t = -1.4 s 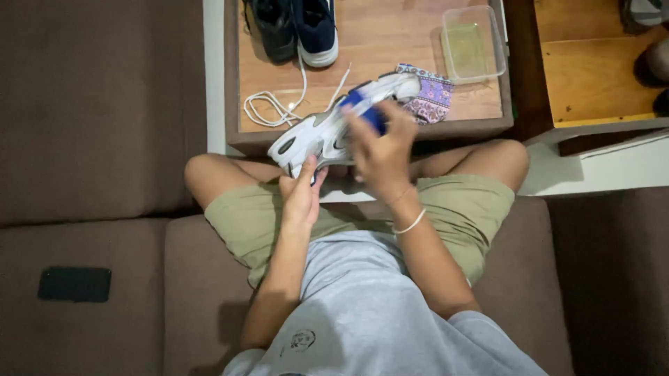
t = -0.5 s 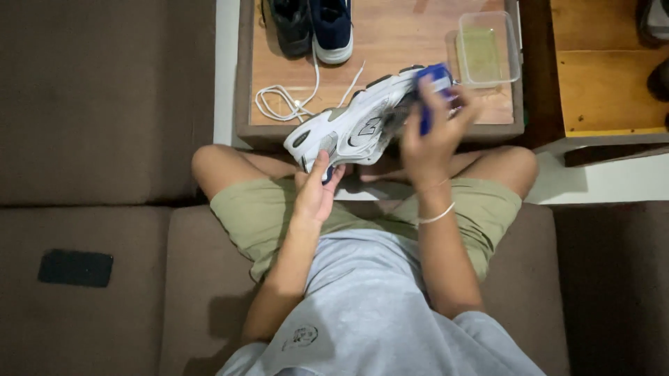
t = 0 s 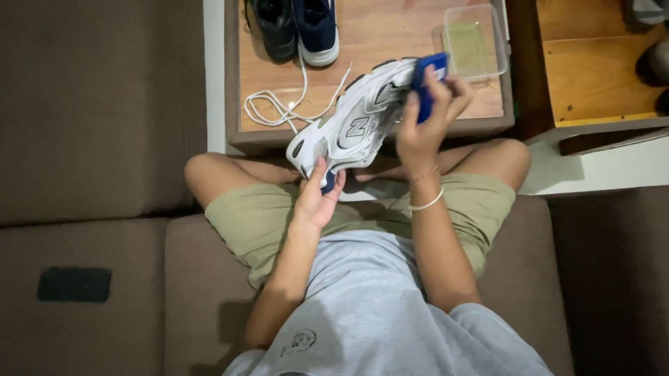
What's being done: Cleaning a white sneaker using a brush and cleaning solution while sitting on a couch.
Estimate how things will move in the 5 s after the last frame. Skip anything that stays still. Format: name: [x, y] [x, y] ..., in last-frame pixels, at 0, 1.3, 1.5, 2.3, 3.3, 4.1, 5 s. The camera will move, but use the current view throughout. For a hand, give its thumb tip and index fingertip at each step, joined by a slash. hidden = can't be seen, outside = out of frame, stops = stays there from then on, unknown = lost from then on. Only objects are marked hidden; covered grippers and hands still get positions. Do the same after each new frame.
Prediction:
white New Balance sneaker: [358, 120] [339, 115] [339, 120] [332, 119] [368, 73] [401, 94] [333, 108]
blue shoe brush: [429, 84] [358, 122] [374, 118] [393, 106] [417, 72] [435, 58] [346, 107]
left hand: [320, 154]/[328, 159] [345, 145]/[314, 132] [341, 147]/[311, 133] [333, 143]/[298, 130] [358, 86]/[329, 47] [392, 83]/[386, 46] [340, 138]/[302, 115]
right hand: [414, 92]/[426, 68] [353, 138]/[351, 114] [366, 131]/[364, 108] [384, 116]/[390, 91] [410, 86]/[406, 56] [433, 65]/[421, 35] [344, 116]/[340, 90]

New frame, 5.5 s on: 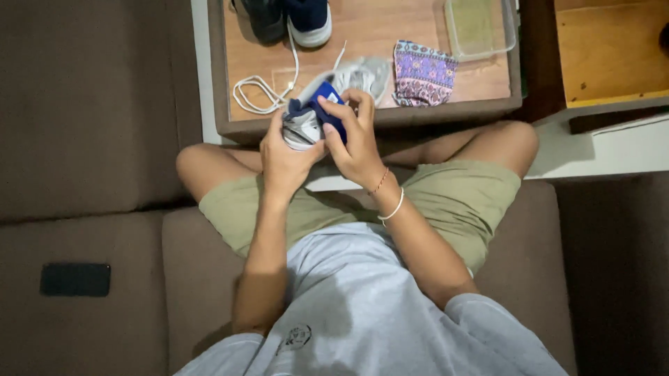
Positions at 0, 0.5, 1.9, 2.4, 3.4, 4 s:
white New Balance sneaker: [322, 102] [328, 109] [354, 103] [355, 116] [353, 144] [348, 140]
blue shoe brush: [330, 110] [392, 70] [366, 102] [381, 120] [399, 82] [399, 72]
left hand: [330, 141]/[293, 104] [302, 158]/[274, 126] [334, 148]/[309, 137] [343, 168]/[315, 129] [333, 174]/[331, 179] [327, 187]/[335, 182]
right hand: [328, 124]/[320, 98] [389, 88]/[383, 54] [360, 123]/[349, 90] [376, 139]/[366, 105] [404, 112]/[375, 84] [398, 94]/[387, 57]

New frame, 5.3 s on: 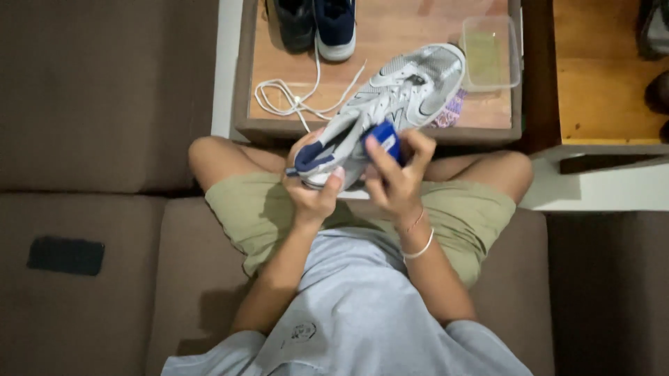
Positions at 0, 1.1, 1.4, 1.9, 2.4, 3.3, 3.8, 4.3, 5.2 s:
white New Balance sneaker: [382, 110] [380, 162] [376, 157] [384, 155] [361, 160] [365, 150] [368, 161] [374, 149] [374, 142]
blue shoe brush: [384, 146] [457, 158] [452, 159] [476, 169] [456, 161] [389, 174] [393, 168] [438, 149] [387, 178]
left hand: [340, 168]/[317, 141] [332, 189]/[314, 164] [327, 190]/[300, 160] [331, 190]/[305, 160] [315, 197]/[287, 164] [325, 193]/[295, 166] [333, 194]/[305, 162] [329, 186]/[303, 155] [320, 180]/[297, 153]
right hand: [371, 167]/[369, 142] [447, 159]/[458, 139] [435, 162]/[443, 144] [454, 167]/[477, 150] [442, 166]/[457, 143] [375, 189]/[375, 171] [382, 179]/[377, 162] [423, 153]/[430, 133] [374, 187]/[371, 172]

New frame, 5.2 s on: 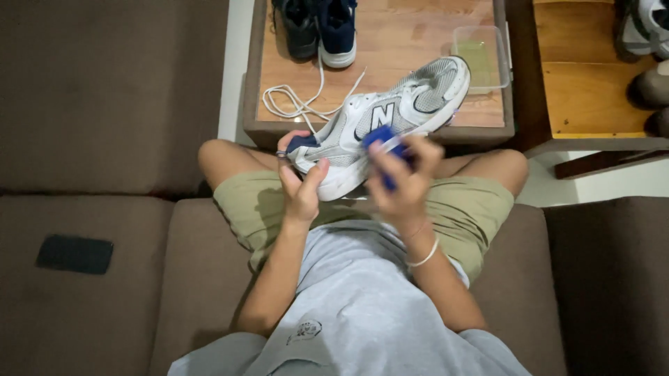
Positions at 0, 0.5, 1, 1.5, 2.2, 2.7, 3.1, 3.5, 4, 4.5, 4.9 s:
white New Balance sneaker: [374, 123] [373, 126] [378, 134] [376, 143] [383, 141] [380, 143] [378, 139] [381, 140] [375, 134] [382, 130] [376, 134]
blue shoe brush: [388, 154] [414, 142] [388, 163] [405, 146] [456, 136] [447, 148] [412, 155] [428, 150] [458, 117] [390, 155] [431, 122]
left hand: [325, 160]/[303, 136] [320, 162]/[299, 137] [326, 168]/[306, 143] [333, 173]/[312, 145] [332, 171]/[310, 145] [328, 172]/[308, 145] [326, 171]/[305, 144] [332, 174]/[317, 161] [329, 168]/[311, 161] [342, 169]/[325, 164] [336, 165]/[323, 164]
right hand: [376, 165]/[372, 146] [399, 151]/[399, 135] [371, 178]/[370, 163] [391, 158]/[389, 137] [437, 141]/[451, 117] [432, 153]/[442, 132] [399, 164]/[406, 144] [416, 158]/[424, 138] [444, 124]/[454, 102] [381, 166]/[386, 147] [419, 131]/[424, 115]

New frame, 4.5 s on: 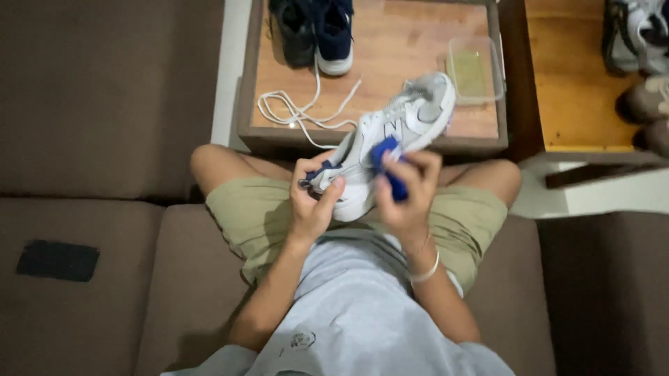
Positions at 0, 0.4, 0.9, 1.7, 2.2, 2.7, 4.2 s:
white New Balance sneaker: [382, 141] [376, 145] [375, 143] [379, 155] [375, 146] [380, 125] [377, 115]
blue shoe brush: [390, 166] [431, 135] [431, 115] [402, 114] [417, 95] [453, 101] [381, 159]
left hand: [341, 179]/[324, 174] [336, 176]/[322, 174] [338, 176]/[321, 179] [358, 203]/[349, 214] [355, 195]/[337, 211] [340, 168]/[323, 175] [331, 151]/[318, 156]
right hand: [381, 177]/[386, 158] [418, 142]/[425, 127] [423, 123]/[425, 101] [394, 129]/[385, 106] [410, 107]/[405, 80] [449, 107]/[464, 89] [372, 173]/[371, 153]

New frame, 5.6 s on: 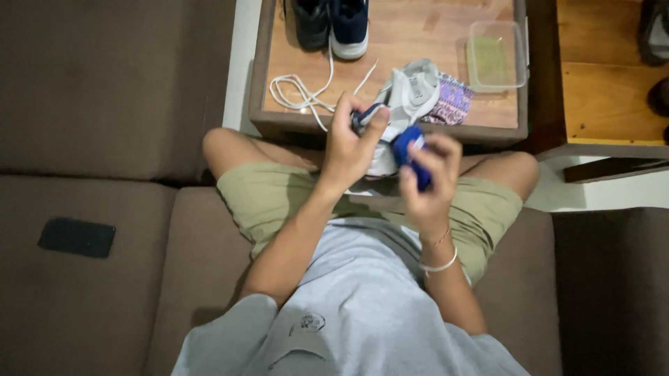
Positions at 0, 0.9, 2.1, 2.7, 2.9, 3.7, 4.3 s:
white New Balance sneaker: [397, 110] [400, 117] [392, 132] [390, 142] [395, 131] [401, 125] [396, 147]
blue shoe brush: [413, 157] [416, 133] [419, 135] [429, 123] [389, 170] [477, 95] [433, 107]
left hand: [384, 110]/[367, 114] [366, 123]/[348, 125] [359, 147]/[339, 147] [369, 150]/[349, 150] [369, 143]/[353, 141] [350, 130]/[338, 143] [383, 171]/[354, 175]
right hand: [405, 167]/[411, 146] [406, 145]/[412, 126] [412, 145]/[415, 125] [422, 130]/[429, 108] [384, 185]/[385, 164] [475, 98]/[481, 79] [433, 116]/[417, 99]

